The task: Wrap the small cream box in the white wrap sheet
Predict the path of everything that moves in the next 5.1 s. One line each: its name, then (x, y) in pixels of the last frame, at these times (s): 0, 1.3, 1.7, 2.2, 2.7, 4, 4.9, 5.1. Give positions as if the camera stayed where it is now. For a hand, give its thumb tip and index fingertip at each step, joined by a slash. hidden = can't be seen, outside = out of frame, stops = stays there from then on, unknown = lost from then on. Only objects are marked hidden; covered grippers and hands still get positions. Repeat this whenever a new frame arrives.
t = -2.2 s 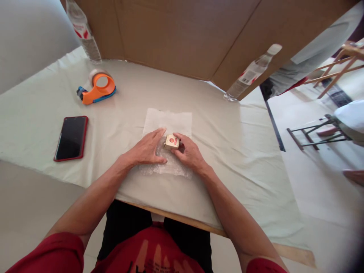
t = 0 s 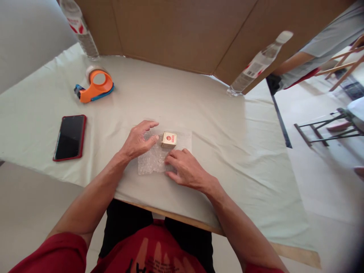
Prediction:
white wrap sheet: (165, 149) (166, 137) (166, 135) stops
left hand: (158, 136)/(160, 125) (160, 156)/(161, 159) (160, 154)/(161, 157) (161, 148)/(162, 150) (161, 142)/(162, 144) stops
right hand: (168, 171)/(167, 166) (176, 145)/(173, 136) (171, 147)/(168, 130) (175, 142)/(173, 132) (177, 144)/(178, 145) (175, 138)/(176, 140) (176, 137)/(179, 141) (181, 135)/(182, 136)

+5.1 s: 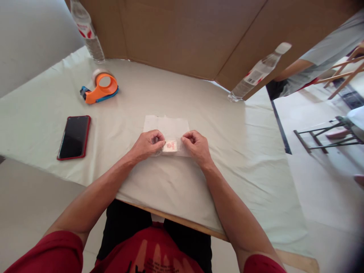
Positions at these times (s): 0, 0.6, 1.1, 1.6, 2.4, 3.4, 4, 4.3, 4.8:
white wrap sheet: (167, 136) (167, 135) (167, 136) (166, 137) (167, 138) (176, 137) (176, 134) (176, 136) (180, 138)
left hand: (164, 142)/(163, 143) (164, 143)/(163, 143) (161, 142)/(159, 140) (145, 144)/(142, 141) (160, 145)/(152, 146) (163, 141)/(163, 139) (165, 144)/(170, 140) (165, 144)/(170, 141) (167, 143)/(174, 142)
right hand: (183, 138)/(184, 139) (168, 148)/(169, 145) (169, 150)/(169, 145) (168, 149)/(169, 146) (167, 150)/(167, 146) (166, 150)/(167, 148) (171, 151)/(168, 145) (180, 144)/(178, 139) (194, 144)/(195, 146)

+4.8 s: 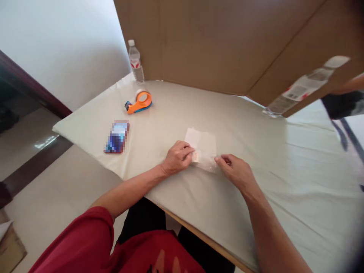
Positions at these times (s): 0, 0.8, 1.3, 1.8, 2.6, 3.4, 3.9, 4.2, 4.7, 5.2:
white wrap sheet: (201, 149) (201, 148) (194, 144) (193, 142) (194, 147) (195, 146) (200, 148) (196, 159) (193, 159) (193, 160)
smartphone in red case: (117, 136) (117, 136) (117, 136) (117, 136) (117, 136) (117, 136) (117, 136) (117, 136) (118, 135) (138, 142)
left hand: (188, 153)/(194, 152) (189, 153)/(193, 151) (193, 155)/(195, 155) (194, 156)/(195, 146) (192, 158)/(195, 146) (193, 158)/(200, 157) (192, 157)/(195, 154) (189, 159)/(191, 155) (123, 137)/(107, 127) (141, 148)/(130, 132)
right hand: (215, 157)/(217, 160) (209, 157)/(211, 161) (198, 151)/(197, 155) (195, 159)/(190, 153) (203, 152)/(201, 150) (197, 146)/(202, 147) (198, 150)/(197, 148) (194, 165)/(194, 158) stops

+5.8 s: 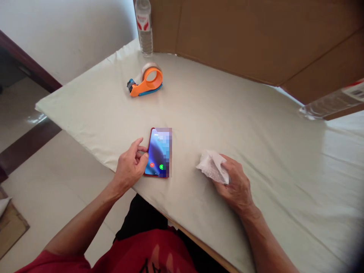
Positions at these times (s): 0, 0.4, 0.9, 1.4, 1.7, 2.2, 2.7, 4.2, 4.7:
white wrap sheet: (213, 166) (214, 169) (218, 179) (221, 182) (224, 181) (224, 181) (222, 180) (215, 174) (215, 174)
left hand: (146, 153)/(144, 139) (188, 176)/(204, 163) (205, 170)/(223, 159) (206, 172)/(218, 167) (204, 179)/(221, 166) (209, 174)/(216, 172) (210, 185)/(216, 177) (151, 177)/(153, 164) (151, 176)/(150, 163)
right hand: (213, 173)/(215, 160) (215, 175)/(213, 164) (217, 180)/(214, 170) (218, 181)/(215, 167) (219, 180)/(217, 168) (219, 182)/(217, 168) (217, 180)/(216, 170) (212, 178)/(215, 169) (212, 179)/(215, 169)

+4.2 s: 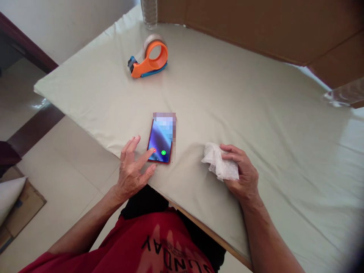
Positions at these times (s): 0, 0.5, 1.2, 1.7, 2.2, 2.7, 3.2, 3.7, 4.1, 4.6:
left hand: (154, 163)/(156, 150) (154, 162)/(153, 149) (157, 164)/(156, 151) (154, 163)/(155, 151) (154, 158)/(150, 137) (158, 162)/(158, 145) (154, 165)/(156, 149) (153, 164)/(157, 150) (151, 162)/(153, 149) (155, 164)/(158, 152)

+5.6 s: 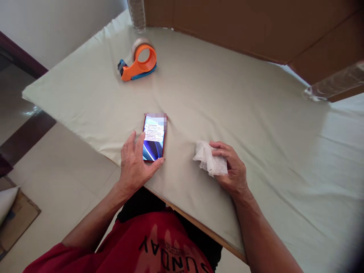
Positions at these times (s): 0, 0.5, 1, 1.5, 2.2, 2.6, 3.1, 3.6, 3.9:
small cream box: hidden hidden hidden hidden hidden hidden (210, 158) (210, 151) (211, 151)
white wrap sheet: (210, 159) (211, 159) (211, 159) (211, 159) (211, 161) (214, 157) (210, 153) (211, 147) (211, 145)
smartphone in red case: (154, 137) (154, 136) (140, 119) (106, 104) (104, 107) stops
left hand: (163, 158)/(144, 133) (159, 151)/(152, 129) (140, 135)/(130, 111) (115, 116)/(98, 98) (195, 160)/(218, 149) (203, 156)/(209, 150) (205, 153)/(196, 153) (207, 154)/(202, 142) (206, 160)/(209, 146)
right hand: (209, 163)/(210, 154) (209, 162)/(211, 154) (208, 163)/(210, 154) (208, 164)/(210, 154) (208, 163)/(210, 154) (212, 160)/(213, 152) (207, 160)/(207, 147) (211, 156)/(216, 140) (213, 156)/(222, 138)

